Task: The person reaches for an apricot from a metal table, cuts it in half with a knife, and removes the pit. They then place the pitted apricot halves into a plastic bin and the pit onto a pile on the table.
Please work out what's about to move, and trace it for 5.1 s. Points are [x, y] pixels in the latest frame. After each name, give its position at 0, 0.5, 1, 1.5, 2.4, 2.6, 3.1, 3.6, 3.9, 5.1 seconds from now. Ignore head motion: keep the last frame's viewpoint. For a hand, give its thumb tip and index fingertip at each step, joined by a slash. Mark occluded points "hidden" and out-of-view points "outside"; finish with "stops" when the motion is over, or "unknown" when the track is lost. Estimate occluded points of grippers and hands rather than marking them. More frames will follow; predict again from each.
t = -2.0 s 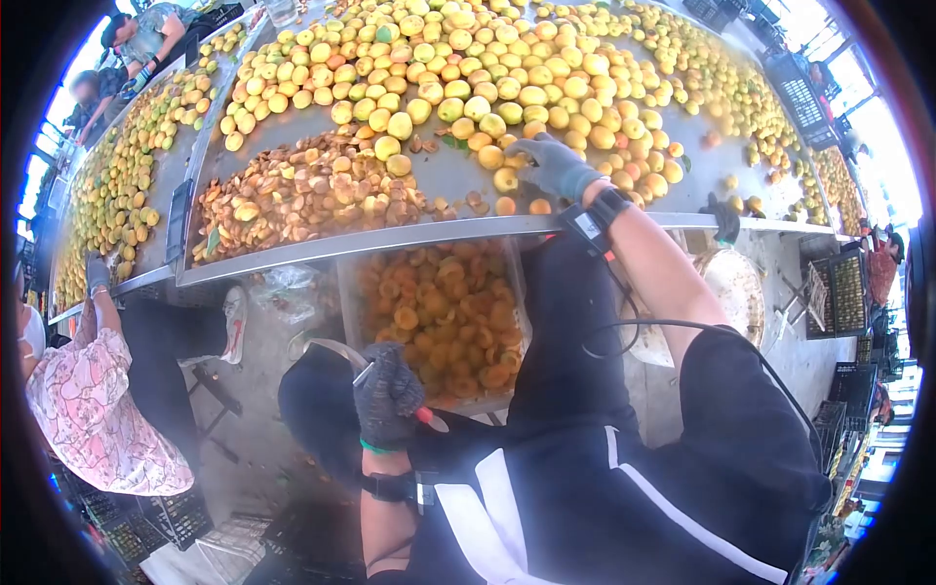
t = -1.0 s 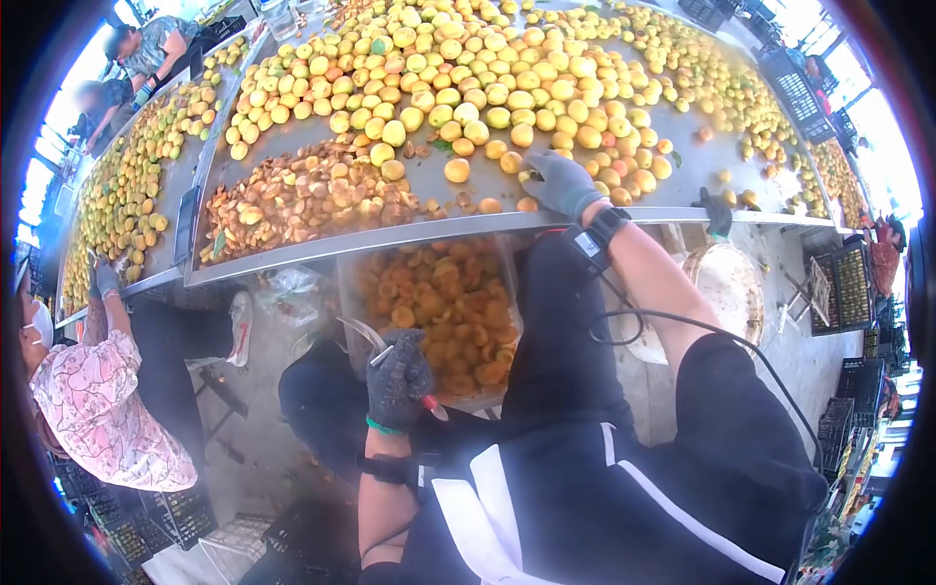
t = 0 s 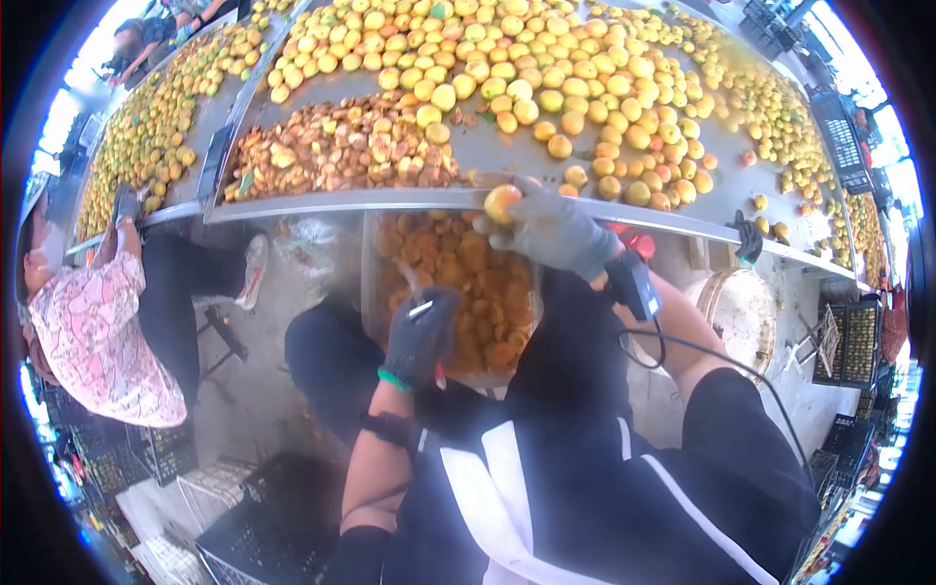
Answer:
red-handled curved knife: [423, 314] [488, 343] [492, 350] [488, 358] [503, 387] [500, 380] [482, 368] [490, 388] [502, 397] [502, 373]
orange-yellow apricot: [503, 203] [527, 311] [533, 328] [526, 358] [532, 390] [526, 382] [533, 352] [572, 360] [567, 372] [547, 363]
left hand: [449, 311]/[450, 304] [481, 359]/[499, 346] [501, 377]/[506, 358] [504, 389]/[497, 359] [524, 405]/[518, 389] [519, 396]/[516, 378] [517, 398]/[507, 363] [518, 406]/[505, 375] [529, 417]/[511, 383] [520, 380]/[505, 364]
right hand: [501, 192]/[477, 187] [529, 282]/[503, 289] [547, 295]/[514, 302] [550, 330]/[524, 325] [553, 369]/[526, 359] [537, 377]/[518, 354] [528, 363]/[517, 328] [591, 360]/[559, 312] [570, 390]/[549, 329] [534, 387]/[512, 325]

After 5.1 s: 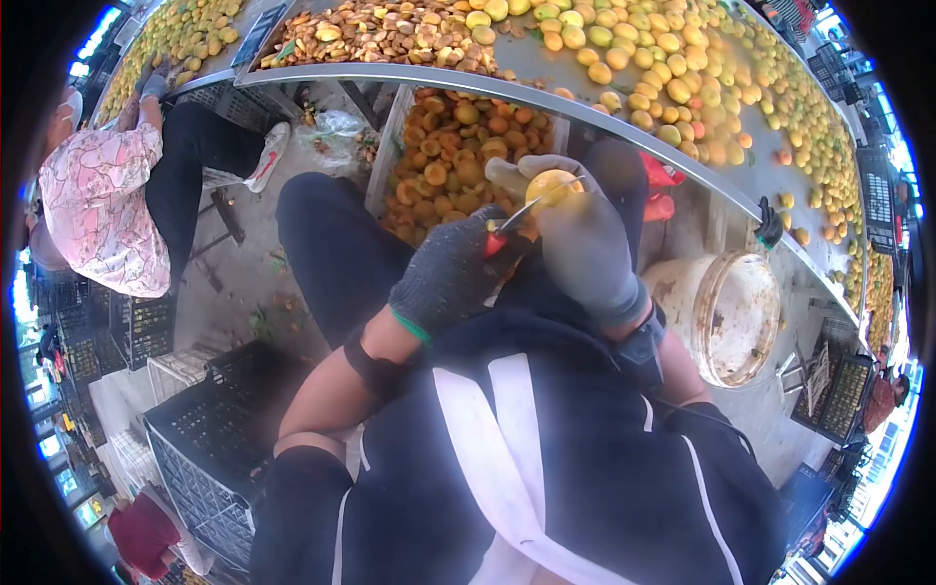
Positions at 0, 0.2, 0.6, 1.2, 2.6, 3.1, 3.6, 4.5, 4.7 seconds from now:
red-handled curved knife: [500, 234] [489, 224] [488, 213] [499, 201] [494, 222] [450, 197] [422, 163] [377, 149] [368, 142]
orange-yellow apricot: [554, 195] [537, 188] [536, 181] [533, 168] [516, 191] [497, 211] [476, 173] [474, 242] [474, 244]
left hand: [518, 245]/[505, 227] [512, 239]/[496, 223] [503, 223]/[489, 203] [515, 212]/[500, 188] [512, 243]/[505, 227] [493, 218]/[474, 186] [466, 168]/[459, 160] [429, 134]/[434, 123] [406, 126]/[421, 119]
right hand: [536, 217]/[524, 157] [540, 203]/[518, 159] [536, 192]/[523, 147] [533, 179]/[519, 141] [527, 213]/[505, 154] [486, 229]/[479, 181] [476, 190]/[465, 151] [452, 247]/[448, 227] [455, 258]/[451, 238]

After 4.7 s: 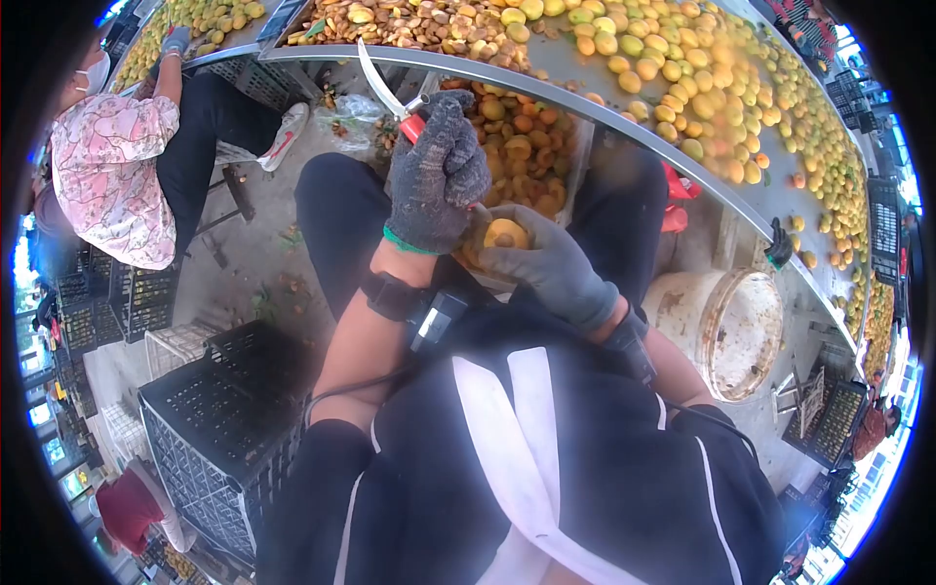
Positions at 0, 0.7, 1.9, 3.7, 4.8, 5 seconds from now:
red-handled curved knife: [409, 124] [404, 140] [421, 155] [410, 138] [443, 140] [440, 136]
left hand: [451, 112]/[465, 107] [435, 110]/[457, 116] [461, 132]/[475, 147] [435, 122]/[442, 137] [468, 136]/[472, 147] [468, 132]/[471, 142]
right hand: [485, 251]/[480, 230] [491, 251]/[486, 228] [488, 243]/[490, 232] [489, 197]/[485, 184] [485, 194]/[475, 181] [525, 127]/[504, 113]

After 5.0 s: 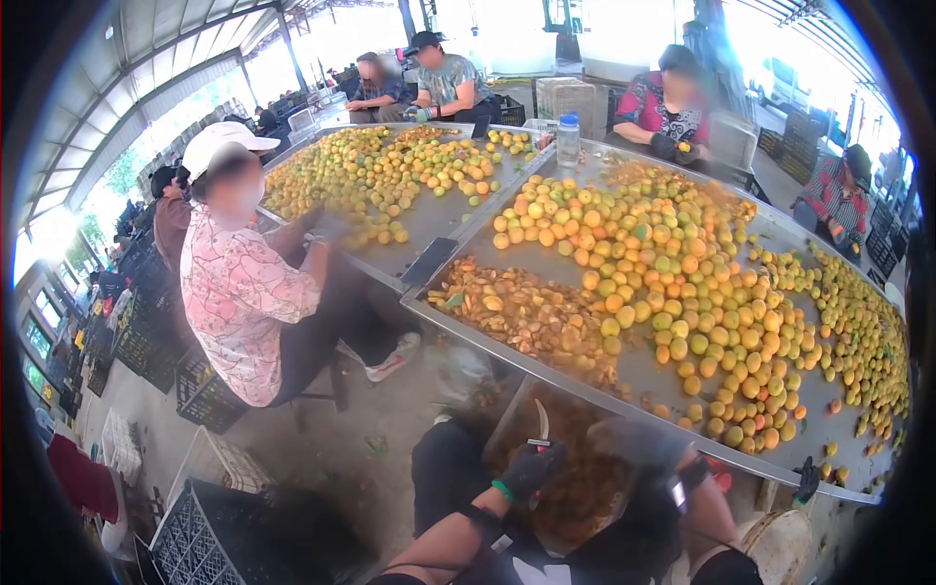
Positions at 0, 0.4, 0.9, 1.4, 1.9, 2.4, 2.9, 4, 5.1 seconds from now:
red-handled curved knife: [540, 443] [548, 442] [562, 452] [560, 455] [564, 454] [561, 451] [558, 462] [593, 496] [579, 515]
greenish-yellow apricot: hidden hidden hidden hidden [628, 313] [641, 333] [598, 494] [621, 499] [603, 517]
left hand: [561, 445]/[562, 452] [568, 446]/[568, 453] [582, 458]/[581, 463] [568, 463]/[576, 466] [582, 463]/[581, 468] [578, 457]/[577, 460] [580, 474]/[576, 474] [585, 514]/[592, 505] [581, 531]/[570, 515]
right hand: [603, 452]/[590, 439] [661, 380]/[672, 347] [658, 387]/[671, 350] [665, 378]/[670, 353] [607, 339]/[607, 314] [645, 330]/[642, 325] [594, 477]/[586, 471] [638, 475]/[612, 476] [621, 502]/[608, 496]

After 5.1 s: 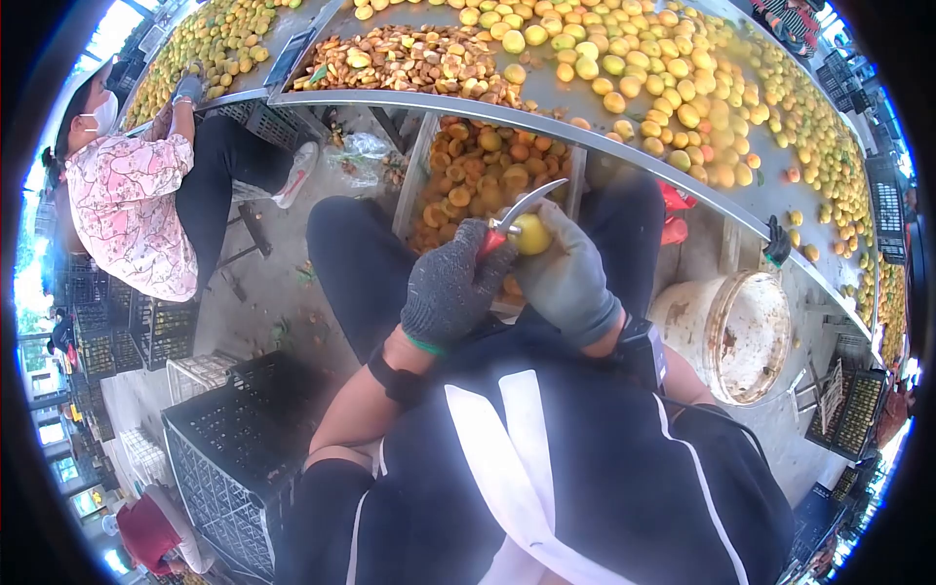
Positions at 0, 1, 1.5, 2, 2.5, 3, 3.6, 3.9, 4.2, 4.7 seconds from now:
red-handled curved knife: [497, 234] [509, 246] [501, 263] [503, 264] [497, 234] [467, 235] [494, 268] [507, 284] [510, 288] [509, 250]
greenish-yellow apricot: [531, 234] [536, 238] [537, 251] [540, 250] [538, 224] [592, 208] [588, 241] [580, 252] [569, 261] [552, 219]
left hand: [506, 255]/[487, 237] [517, 272]/[502, 241] [520, 268]/[511, 233] [535, 281]/[545, 241] [539, 281]/[537, 255] [503, 277]/[508, 237] [526, 289]/[518, 249] [532, 298]/[527, 271] [528, 294]/[528, 278] [537, 264]/[527, 247]
right hand: [548, 209]/[527, 201] [558, 222]/[534, 206] [530, 269]/[518, 226] [525, 287]/[520, 212] [525, 252]/[521, 198] [633, 196]/[564, 182] [579, 262]/[573, 214] [560, 284]/[564, 230] [553, 291]/[562, 237] [551, 224]/[524, 181]

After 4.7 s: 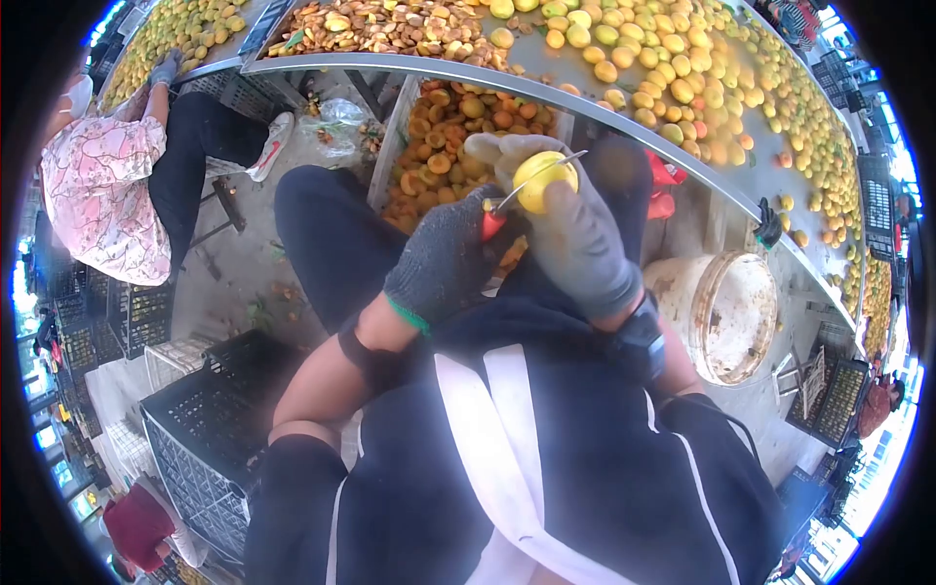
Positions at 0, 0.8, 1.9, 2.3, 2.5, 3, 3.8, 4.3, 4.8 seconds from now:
red-handled curved knife: [494, 216] [476, 194] [466, 199] [474, 206] [474, 201] [481, 212] [444, 216] [440, 215] [423, 188]
greenish-yellow apricot: [546, 181] [519, 169] [495, 173] [507, 182] [506, 181] [519, 182] [494, 202] [485, 224] [473, 200]
left hand: [525, 232]/[513, 213] [491, 206]/[480, 191] [452, 208]/[447, 178] [461, 209]/[457, 190] [453, 212]/[456, 181] [482, 218]/[480, 196] [486, 247]/[462, 178] [505, 247]/[502, 192] [475, 183]/[482, 167]
right hand: [546, 186]/[515, 138] [521, 177]/[488, 131] [508, 180]/[468, 152] [490, 206]/[490, 146] [510, 193]/[484, 150] [516, 192]/[497, 152] [509, 200]/[486, 174] [520, 201]/[501, 201] [503, 194]/[488, 189]

